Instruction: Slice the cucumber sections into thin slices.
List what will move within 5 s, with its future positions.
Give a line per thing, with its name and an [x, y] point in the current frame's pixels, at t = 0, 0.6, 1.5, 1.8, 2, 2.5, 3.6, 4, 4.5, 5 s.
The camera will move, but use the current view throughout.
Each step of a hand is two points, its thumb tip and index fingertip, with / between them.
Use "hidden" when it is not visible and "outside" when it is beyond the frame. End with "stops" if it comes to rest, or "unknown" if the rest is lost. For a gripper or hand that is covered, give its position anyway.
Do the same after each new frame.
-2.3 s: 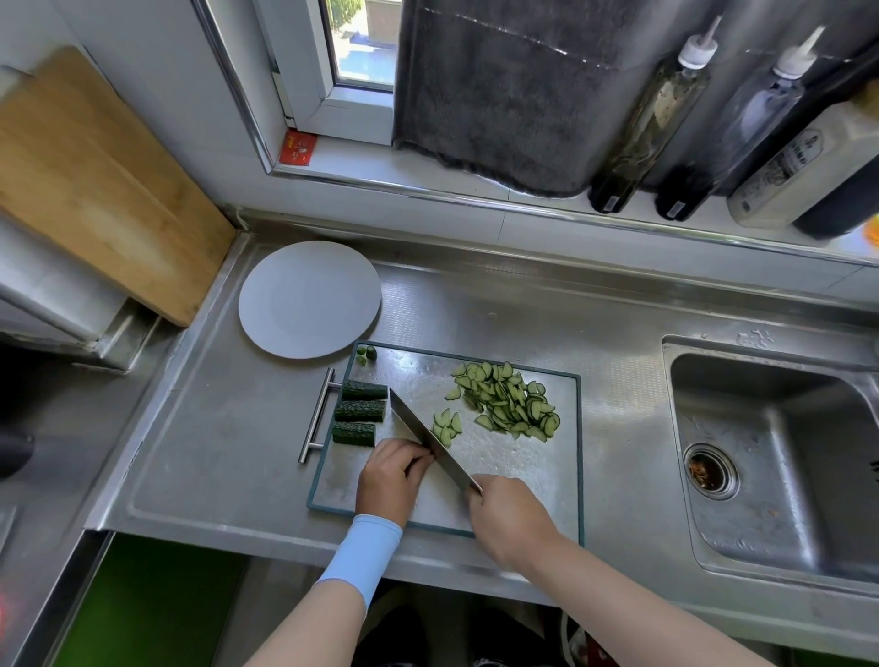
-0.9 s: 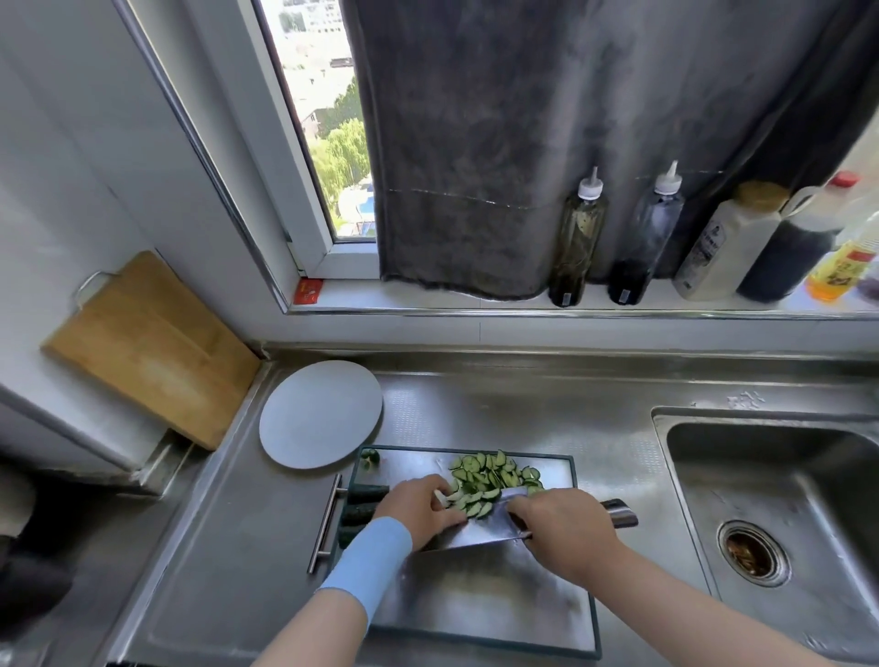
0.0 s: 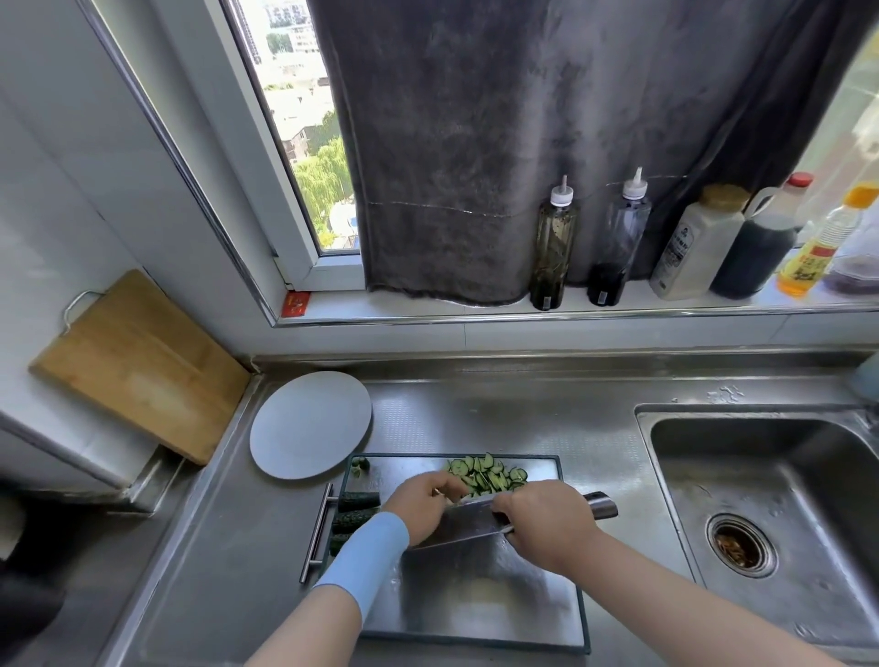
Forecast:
steel cleaver: [474, 520] [446, 532] [440, 512] [430, 488] [430, 485] [428, 499] [435, 493] [440, 501] [442, 509] [436, 522]
tapered cucumber section: [358, 501] [358, 501] [365, 499] [375, 497] [401, 504] [420, 530] [416, 534] [415, 534] [433, 548] [440, 544]
thick cucumber section: [353, 520] [353, 520] [353, 520] [353, 520] [354, 514] [358, 500] [371, 479] [362, 484] stops
short cucumber section: [339, 545] hidden hidden hidden hidden [334, 533] [354, 476] [350, 481] stops
left hand: [436, 500]/[469, 493] [336, 502]/[350, 482] [354, 503]/[360, 485] [370, 493]/[370, 482] [403, 500]/[401, 488] [408, 551]/[406, 529] [382, 519]/[389, 496] [407, 541]/[406, 513] [432, 558]/[423, 549] [441, 557]/[441, 558]
right hand: [517, 517]/[507, 510] [488, 566]/[494, 581] [479, 544]/[478, 553] [469, 520]/[464, 527] [465, 516]/[461, 520] [472, 530]/[467, 539] [474, 527]/[474, 541] [479, 533]/[475, 538] [484, 545]/[484, 562] [484, 557]/[471, 543]

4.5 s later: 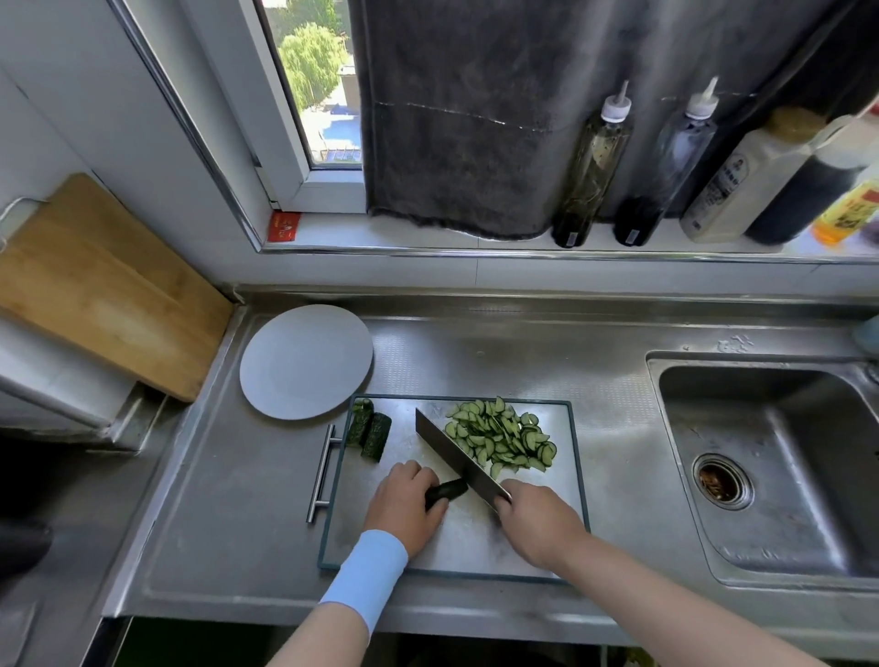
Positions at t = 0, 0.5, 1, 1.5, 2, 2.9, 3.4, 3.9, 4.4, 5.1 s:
steel cleaver: [457, 455] [451, 468] [456, 477] [454, 470] [458, 484] [458, 487] [443, 475] [459, 489] [443, 475] [454, 488]
left hand: [444, 501]/[434, 491] [454, 500]/[453, 500] stops
right hand: [501, 491]/[500, 507] [502, 503]/[486, 488] [513, 508]/[494, 490] [511, 503]/[491, 502] [515, 519]/[497, 507] [517, 523]/[499, 516] [495, 508]/[477, 506] [521, 527]/[502, 525] [497, 508]/[477, 508] [514, 522]/[496, 523]

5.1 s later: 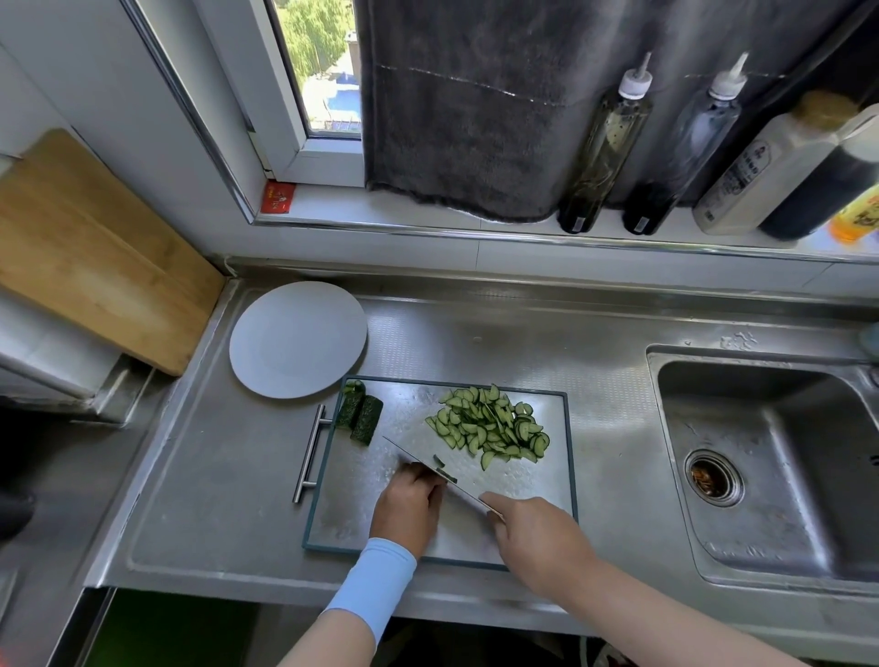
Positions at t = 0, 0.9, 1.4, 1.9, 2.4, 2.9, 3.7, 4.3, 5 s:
steel cleaver: [442, 476] [443, 479] [424, 465] [445, 484] [424, 467] [441, 483] [422, 470] [439, 483] [441, 489]
right hand: [501, 514]/[483, 513] [501, 519]/[487, 520] [479, 504]/[462, 498] [502, 522]/[487, 509] [477, 504]/[460, 503] [496, 523]/[480, 520] [473, 509]/[462, 515] [495, 524]/[483, 535] [497, 529]/[483, 530]

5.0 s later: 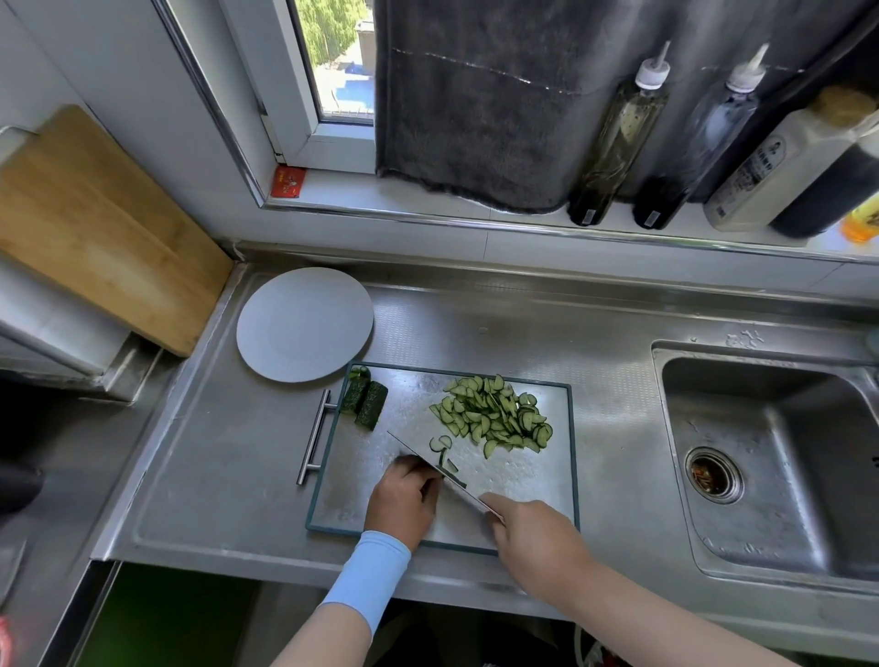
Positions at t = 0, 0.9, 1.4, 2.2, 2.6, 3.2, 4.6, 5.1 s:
steel cleaver: [445, 474] [426, 462] [441, 474] [445, 482] [422, 459] [442, 481] [429, 470] [427, 474]
right hand: [499, 514]/[485, 516] [478, 503]/[469, 510] [494, 516]/[482, 526] [497, 518]/[494, 530] [473, 500]/[465, 514] [494, 518]/[488, 528] [480, 510]/[465, 523] [482, 518]/[476, 531]

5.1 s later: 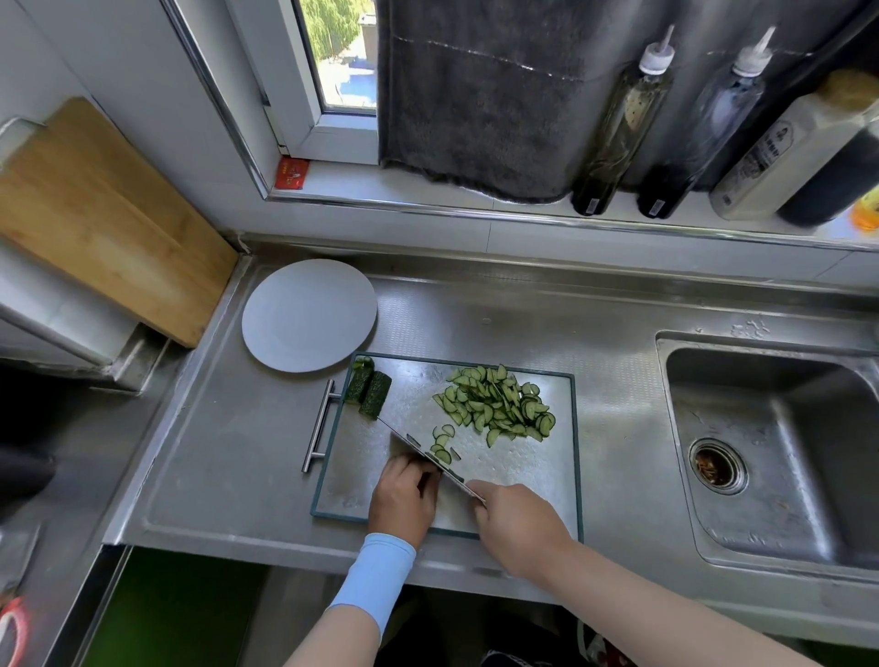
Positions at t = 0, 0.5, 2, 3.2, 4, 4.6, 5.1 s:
right hand: [484, 504]/[478, 517] [487, 507]/[489, 529] [474, 493]/[465, 506] [479, 502]/[470, 515] [478, 502]/[478, 523] [487, 510]/[492, 537] [469, 497]/[471, 517]

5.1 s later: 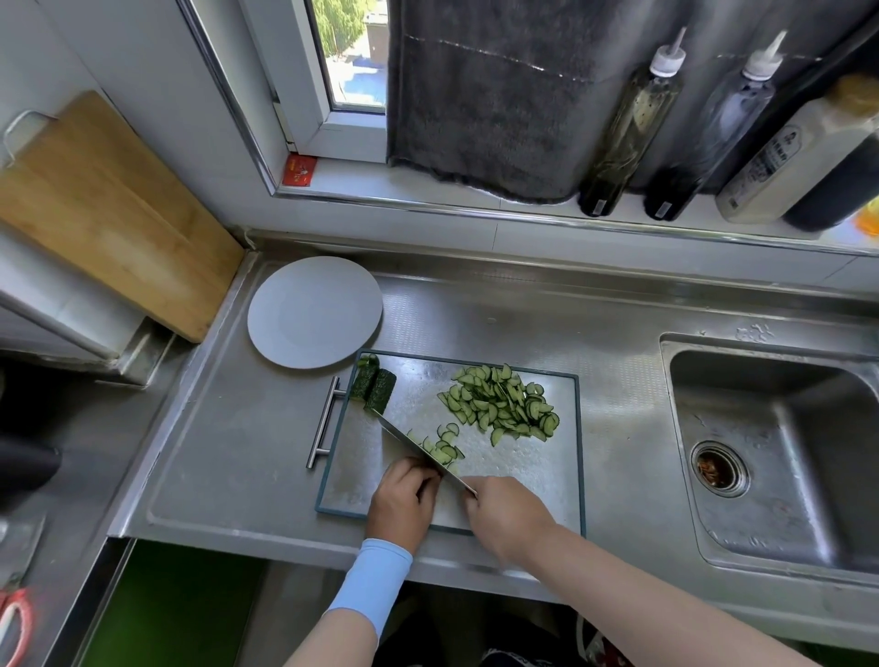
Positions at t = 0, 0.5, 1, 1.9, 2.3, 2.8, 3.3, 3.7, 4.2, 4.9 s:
steel cleaver: [423, 452] [444, 469] [423, 449] [438, 464] [420, 451] [462, 432] [481, 424] [492, 430] [490, 442] [468, 434]
small bunch of cucumber slices: [441, 446] [441, 446] [441, 446] [441, 446] [441, 446] [439, 455] [457, 444] [484, 415] [499, 417] hidden
left hand: [431, 485]/[434, 477] [433, 483]/[434, 477] [431, 482]/[434, 480] [432, 477]/[433, 480] [429, 484]/[431, 479] [437, 475]/[425, 453] [432, 438]/[434, 415] [450, 450]/[467, 439] [482, 432]/[505, 425] [434, 400]/[449, 384]
right hand: [474, 495]/[476, 515] [488, 507]/[497, 535] [473, 491]/[479, 512] [490, 507]/[501, 526] [470, 492]/[476, 515] [504, 469]/[498, 488] [536, 448]/[521, 419] [534, 446]/[525, 427] [533, 448]/[522, 437] [514, 443]/[507, 436]

